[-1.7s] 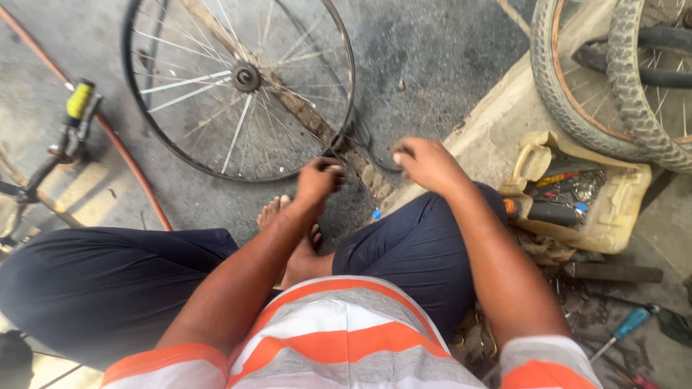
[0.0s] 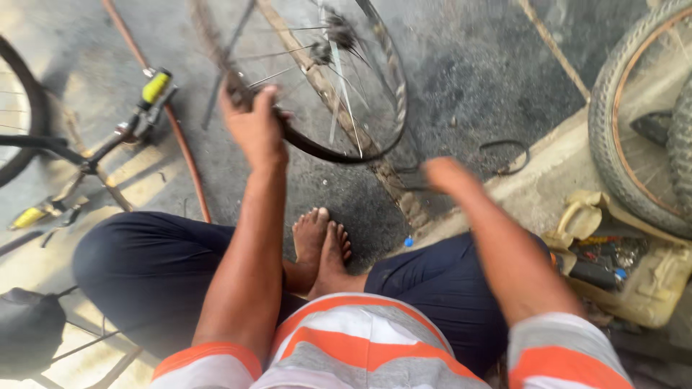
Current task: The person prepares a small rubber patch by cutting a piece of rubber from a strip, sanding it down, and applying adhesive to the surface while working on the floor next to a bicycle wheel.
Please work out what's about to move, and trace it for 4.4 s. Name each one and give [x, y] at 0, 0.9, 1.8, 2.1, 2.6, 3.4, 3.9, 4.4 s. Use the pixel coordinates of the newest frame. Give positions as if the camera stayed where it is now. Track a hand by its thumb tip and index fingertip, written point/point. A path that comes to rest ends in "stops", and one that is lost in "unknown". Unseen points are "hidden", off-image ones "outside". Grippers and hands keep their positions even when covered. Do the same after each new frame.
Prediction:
bare spoked bicycle wheel: [314, 52] [414, 105] [369, 109] [367, 109] [358, 117] [317, 22] [292, 61] [318, 81]
long dark rubber strip: [409, 170] [440, 157] [397, 104] [391, 103] [436, 103] [519, 237] [471, 231] [460, 222]
left hand: [270, 91]/[233, 77] [357, 123]/[409, 117] [373, 135]/[386, 93] [366, 133]/[379, 91] [339, 115]/[364, 81] outside [225, 127]/[229, 128] [465, 210]/[450, 205]
right hand: [435, 181]/[434, 179] [488, 124]/[501, 106] [409, 77]/[428, 56] [402, 74]/[422, 51] [484, 80]/[505, 71] outside [514, 202]/[515, 199] [462, 197]/[469, 194]

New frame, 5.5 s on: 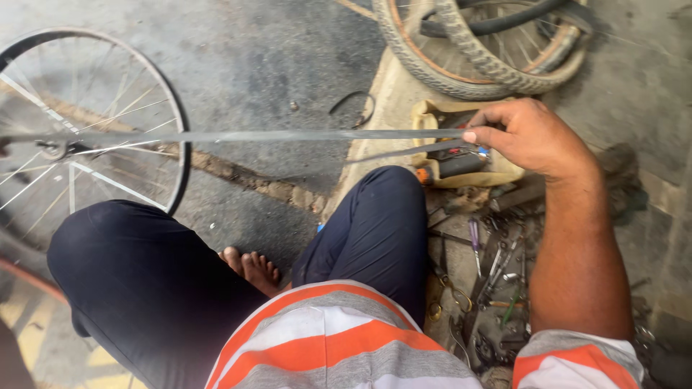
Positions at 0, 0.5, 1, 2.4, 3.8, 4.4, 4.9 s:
long dark rubber strip: [259, 136] [296, 159] [346, 150] [321, 162] [312, 161] [311, 167] [314, 170]
large brass-handled scissors: [444, 281] [444, 281] hidden [465, 289] [364, 243] stops
left hand: [88, 159]/[81, 165] [81, 183]/[78, 186] [272, 214]/[276, 220] [341, 205]/[333, 159] [328, 201]/[303, 150] [326, 203]/[309, 148] [324, 202]/[314, 154]
right hand: [467, 135]/[467, 131] [461, 76]/[444, 75] [330, 30]/outside [465, 317]/[473, 291] [350, 292]/[358, 254] [349, 289]/[360, 259] [351, 287]/[365, 262]

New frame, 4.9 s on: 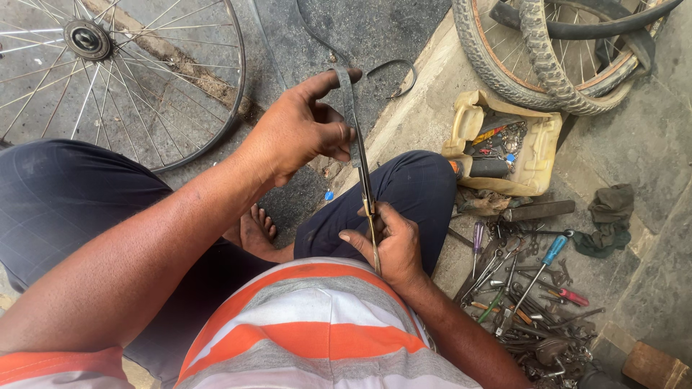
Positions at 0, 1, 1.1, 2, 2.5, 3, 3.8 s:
long dark rubber strip: [347, 92] [353, 97] [357, 99] [352, 99] [363, 111] [356, 89] [359, 96]
large brass-handled scissors: [368, 200] [373, 199] [372, 197] [371, 200] [415, 156] [384, 188] [376, 193]
left hand: [348, 133]/[351, 73] [361, 145]/[365, 84] [361, 147]/[366, 86] [357, 134]/[365, 87] [372, 154]/[381, 92] [366, 136]/[372, 67] [366, 140]/[369, 74]
right hand: [341, 236]/[362, 215] [348, 232]/[359, 207] [348, 228]/[360, 203] [345, 226]/[364, 213] [374, 186]/[385, 164] [366, 222]/[376, 200] [352, 223]/[370, 208]

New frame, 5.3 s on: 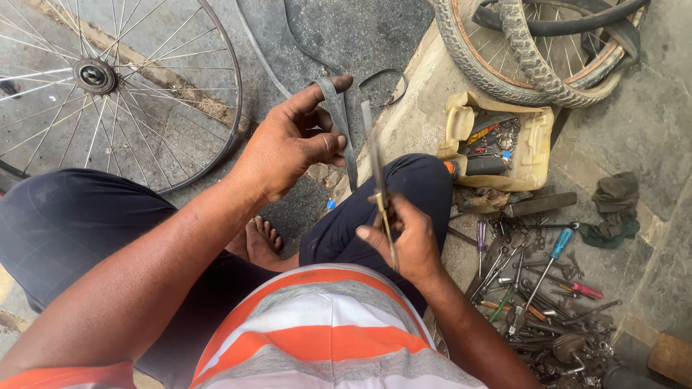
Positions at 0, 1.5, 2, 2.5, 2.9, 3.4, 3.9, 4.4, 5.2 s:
large brass-handled scissors: [379, 194] [374, 190] [367, 185] stops
left hand: [342, 142]/[346, 80] [341, 134]/[343, 77] [343, 148]/[350, 78] [349, 152]/[353, 83] [340, 141]/[349, 87] [342, 140]/[349, 87] [353, 154]/[362, 93] [347, 150]/[358, 96] [346, 149]/[362, 100]
right hand: [357, 230]/[371, 199] [351, 221]/[373, 201] [349, 212]/[374, 185] [354, 209]/[372, 191] [350, 215]/[372, 194] [354, 210]/[368, 194] [356, 213]/[373, 195] [350, 215]/[372, 192] [347, 215]/[369, 191]

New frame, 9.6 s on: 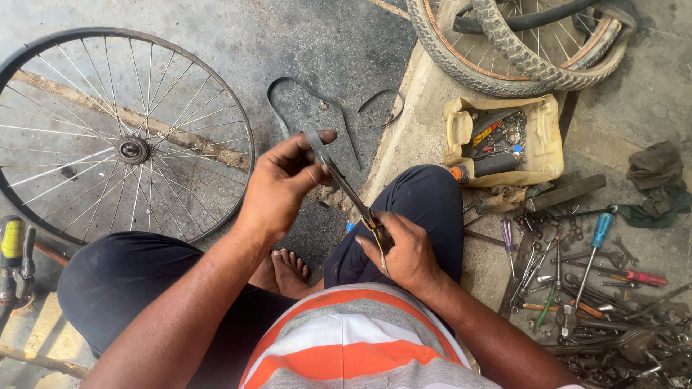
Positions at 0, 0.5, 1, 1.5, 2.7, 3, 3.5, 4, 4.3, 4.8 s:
left hand: [327, 171]/[331, 137] [336, 180]/[337, 138] [339, 183]/[341, 138] [327, 174]/[332, 140] [331, 176]/[335, 142] [335, 181]/[337, 142] [326, 173]/[328, 134] [334, 179]/[336, 138] [326, 171]/[330, 137] [332, 180]/[337, 137]

